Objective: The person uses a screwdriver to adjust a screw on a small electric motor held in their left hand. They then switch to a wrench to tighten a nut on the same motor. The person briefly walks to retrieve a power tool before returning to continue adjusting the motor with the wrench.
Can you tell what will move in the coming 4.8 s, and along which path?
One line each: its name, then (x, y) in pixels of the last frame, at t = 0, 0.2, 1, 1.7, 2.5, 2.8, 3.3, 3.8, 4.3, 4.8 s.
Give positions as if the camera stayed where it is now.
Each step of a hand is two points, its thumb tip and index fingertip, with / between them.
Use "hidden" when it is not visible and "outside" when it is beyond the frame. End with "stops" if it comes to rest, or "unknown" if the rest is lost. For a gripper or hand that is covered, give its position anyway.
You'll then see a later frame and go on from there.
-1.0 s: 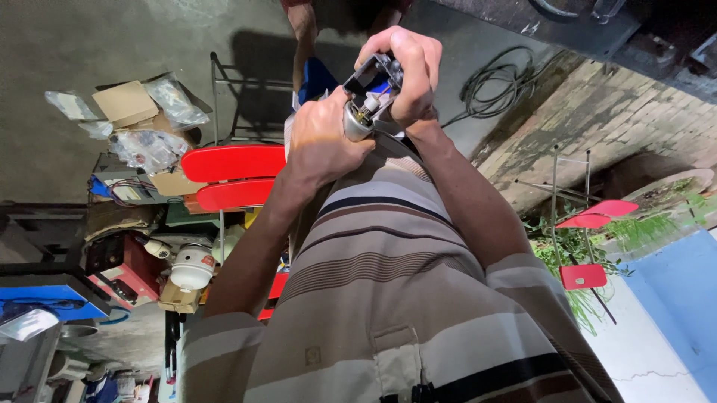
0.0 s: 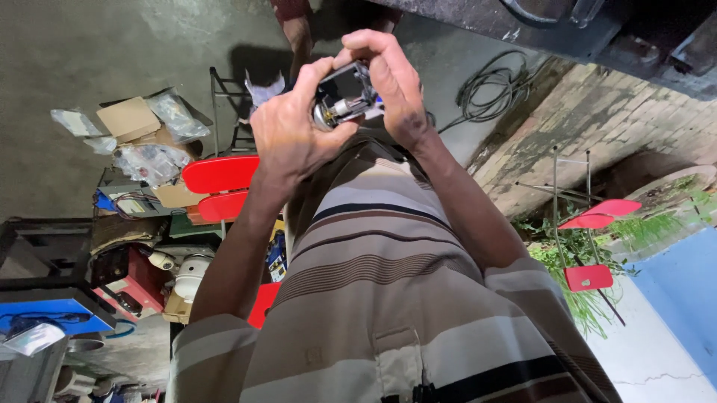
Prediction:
small electric motor with metal bracket: (342, 98) (349, 97) (337, 93) (324, 66) (322, 87) (315, 87) (316, 91) (325, 97) (327, 89) (326, 80)
metal pliers: (527, 13) (527, 13) (527, 13) outside (388, 74) (380, 81) (374, 81) (381, 90) (381, 84) (382, 83)
left hand: (348, 120)/(331, 61) (353, 127)/(341, 60) (343, 117)/(319, 72) (337, 103)/(300, 40) (338, 109)/(310, 71) (333, 112)/(304, 74) (337, 117)/(308, 80) (336, 127)/(312, 86) (330, 120)/(305, 79) (326, 108)/(302, 67)
right hand: (379, 63)/(348, 43) (397, 84)/(366, 54) (382, 75)/(372, 67) (487, 2)/outside (386, 106)/(376, 105) (388, 100)/(368, 77) (368, 101)/(366, 75) (361, 101)/(376, 76) (377, 93)/(372, 79) (374, 93)/(376, 84)

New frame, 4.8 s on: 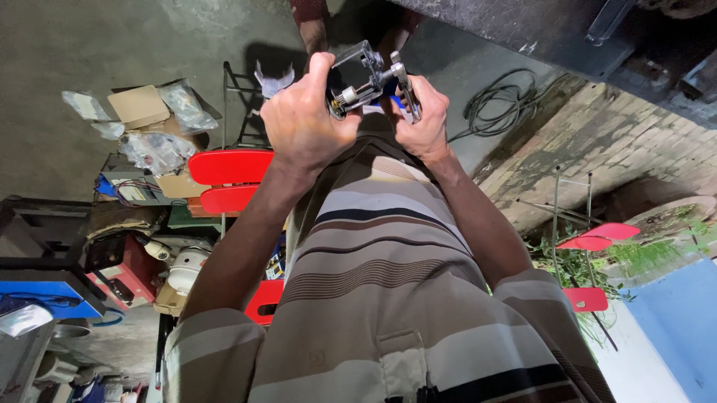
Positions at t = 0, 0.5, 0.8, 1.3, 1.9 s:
small electric motor with metal bracket: (352, 81) (349, 74) (345, 74) (337, 72) (353, 82)
metal pliers: (406, 87) (401, 85) (397, 85) (445, 47) (538, 8)
left hand: (349, 108)/(330, 66) (343, 92)/(321, 55) (348, 91)/(317, 56) (345, 110)/(315, 59) (357, 124)/(333, 70)
right hand: (394, 97)/(397, 89) (395, 103)/(399, 104) (393, 110)/(395, 102) (447, 76)/(469, 47) (435, 104)/(452, 41)

